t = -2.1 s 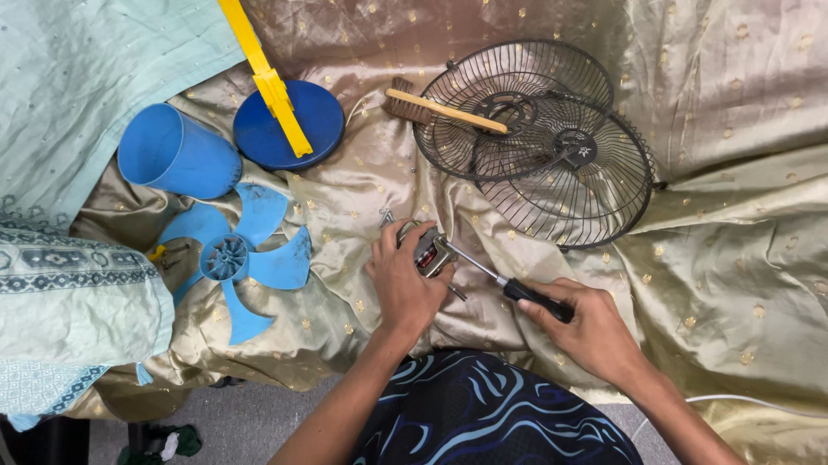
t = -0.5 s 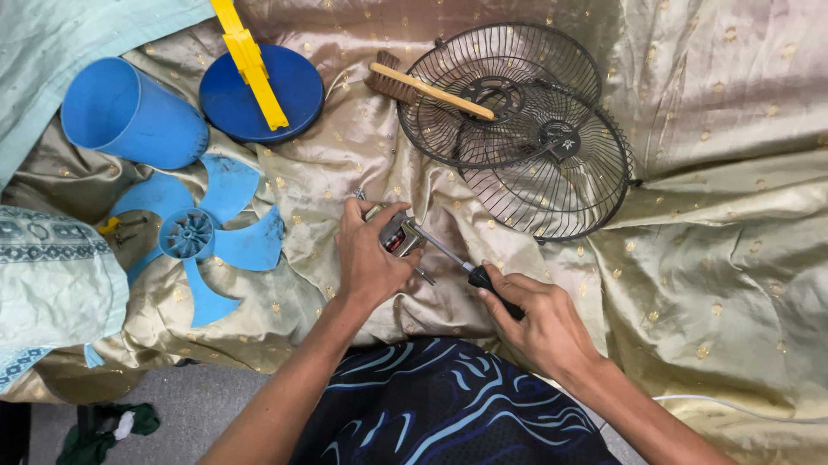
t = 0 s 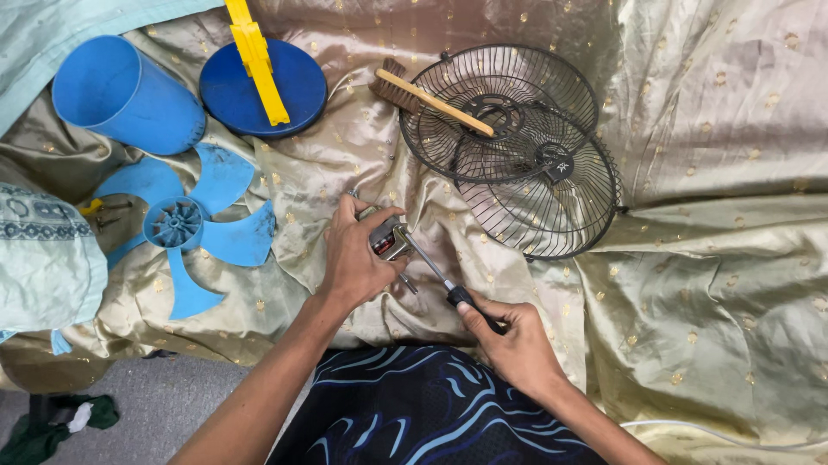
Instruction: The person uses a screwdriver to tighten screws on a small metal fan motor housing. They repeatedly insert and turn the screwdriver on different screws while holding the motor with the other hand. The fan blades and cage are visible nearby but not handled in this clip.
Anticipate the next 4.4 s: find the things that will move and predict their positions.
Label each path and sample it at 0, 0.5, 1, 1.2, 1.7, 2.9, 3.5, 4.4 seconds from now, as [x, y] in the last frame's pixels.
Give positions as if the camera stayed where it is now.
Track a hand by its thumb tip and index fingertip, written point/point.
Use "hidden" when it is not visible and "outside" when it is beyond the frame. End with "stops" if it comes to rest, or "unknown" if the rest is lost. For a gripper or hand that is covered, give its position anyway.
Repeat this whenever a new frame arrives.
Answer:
small metal fan motor: [388, 238] [406, 236] [399, 241] [399, 241] [396, 242] [394, 231] [416, 221] [414, 224]
black-handled screwdriver: [454, 292] [517, 271] [458, 222] [451, 226] hidden [460, 267] stops
left hand: [404, 262]/[400, 216] [434, 259]/[389, 173] [348, 205]/[342, 202] [345, 203]/[340, 201] [342, 208]/[342, 200] [403, 267]/[381, 203] [426, 247]/[423, 199] [422, 256]/[422, 201]
right hand: [459, 310]/[453, 295] [517, 296]/[530, 270] [468, 248]/[473, 215] [471, 238]/[471, 211] [425, 216]/[417, 200] [421, 266]/[418, 250] [446, 238]/[451, 226] [448, 230]/[454, 217]

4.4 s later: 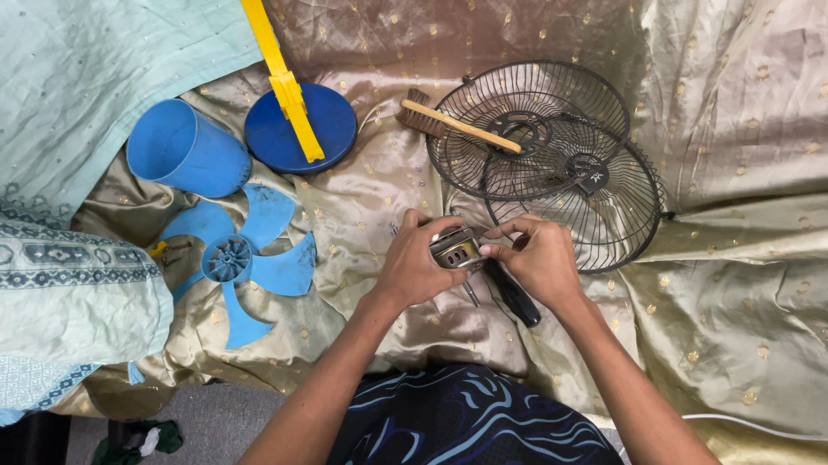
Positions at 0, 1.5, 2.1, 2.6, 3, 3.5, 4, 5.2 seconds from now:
small metal fan motor: [454, 247] [453, 244] [449, 247] [451, 248] [450, 251] [443, 249] [443, 250] [459, 266]
left hand: [463, 279]/[461, 224] [462, 275]/[462, 226] [461, 281]/[461, 225] [461, 279]/[460, 223] [419, 247]/[410, 203] [388, 228]/[381, 215] [382, 220]/[381, 214] [480, 226]/[477, 203]
right hand: [488, 252]/[494, 239] [475, 249]/[489, 248] [474, 247]/[495, 245] [473, 249]/[467, 216] [476, 242]/[476, 222] [473, 242]/[472, 222] [473, 243]/[472, 226] [483, 214]/[479, 235]

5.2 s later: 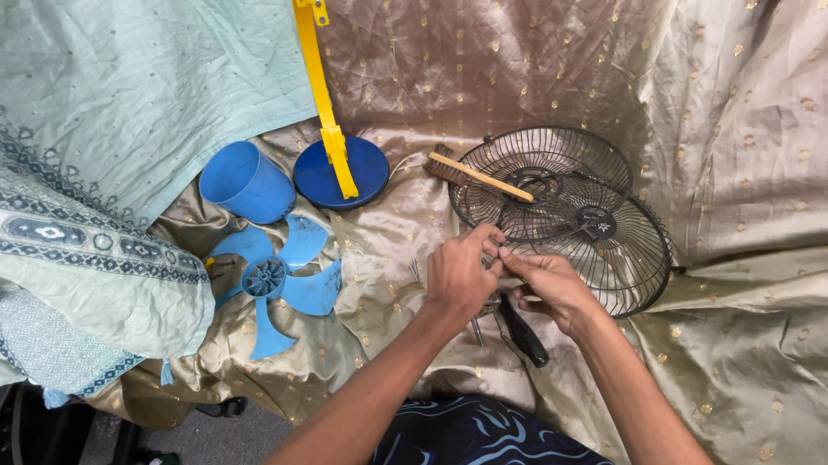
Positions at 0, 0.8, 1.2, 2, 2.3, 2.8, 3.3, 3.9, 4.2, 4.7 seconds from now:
small metal fan motor: [481, 300] [480, 283] [480, 278] [488, 283] [488, 281] [487, 279] [483, 280] [480, 282] stops
left hand: [500, 261]/[498, 240] [490, 292]/[482, 264] [494, 281]/[483, 266] [498, 293]/[481, 269] [499, 291]/[482, 266] [497, 292]/[482, 267] [496, 292]/[480, 269] [495, 294]/[483, 273] stops
right hand: [504, 253]/[500, 273] [526, 264]/[521, 277] [513, 267]/[511, 267] [494, 266]/[492, 262] [494, 263]/[493, 255] [494, 263]/[496, 260] [491, 265]/[494, 262] [491, 264]/[493, 261] [503, 260]/[507, 252] [495, 264]/[496, 255]

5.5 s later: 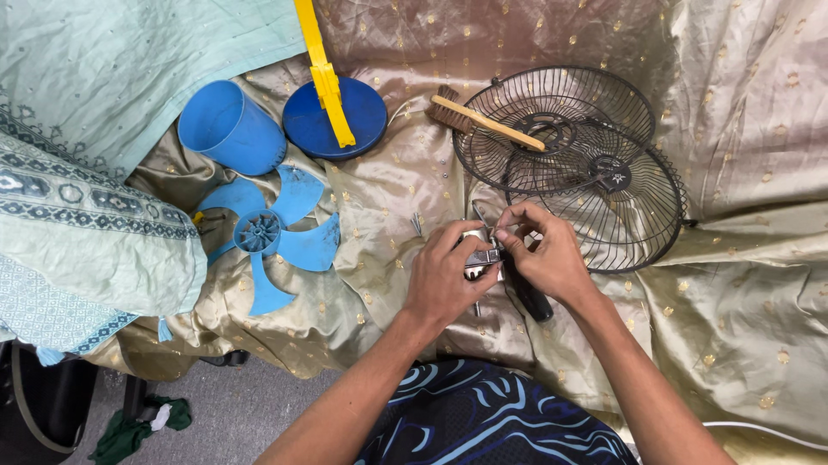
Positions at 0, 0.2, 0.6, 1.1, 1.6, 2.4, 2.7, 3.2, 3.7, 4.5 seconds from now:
left hand: [493, 267]/[484, 248] [494, 267]/[485, 235] [492, 265]/[486, 235] [490, 267]/[485, 235] [492, 268]/[483, 228] [494, 268]/[477, 211] [490, 267]/[477, 213] [493, 265]/[477, 200] [490, 271]/[476, 220] [497, 270]/[475, 219]
right hand: [500, 236]/[503, 225] [495, 230]/[508, 210] [506, 235]/[517, 217] [509, 259]/[499, 231] [503, 259]/[495, 239] [492, 268]/[490, 237] [487, 277]/[479, 252] [491, 276]/[503, 239] [496, 263]/[493, 252] [487, 261]/[504, 227]

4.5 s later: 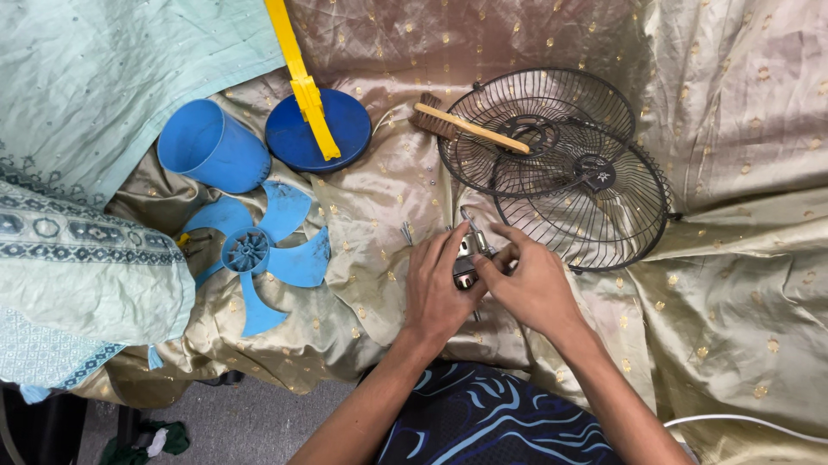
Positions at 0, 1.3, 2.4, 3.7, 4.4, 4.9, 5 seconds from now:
small metal fan motor: [467, 261] [469, 252] [462, 248] stops
right hand: [478, 264]/[494, 229] [461, 272]/[462, 256] [542, 317]/[546, 314] [532, 317]/[535, 316] [526, 313]/[528, 314] [528, 314]/[552, 284] [524, 321]/[541, 293]

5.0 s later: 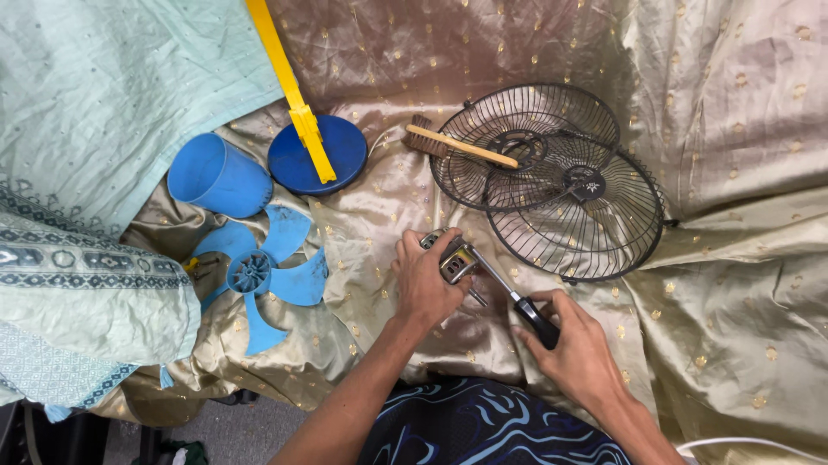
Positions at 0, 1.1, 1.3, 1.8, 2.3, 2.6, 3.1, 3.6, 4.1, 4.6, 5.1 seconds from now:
right hand: [517, 330]/[533, 303] [535, 322]/[544, 298] [539, 309]/[549, 291] [540, 299]/[528, 326] [510, 333]/[517, 305] [525, 326]/[534, 293] [527, 331]/[524, 305] [533, 329]/[535, 304] [541, 329]/[530, 330] [540, 312]/[533, 340] [523, 300]/[528, 314]

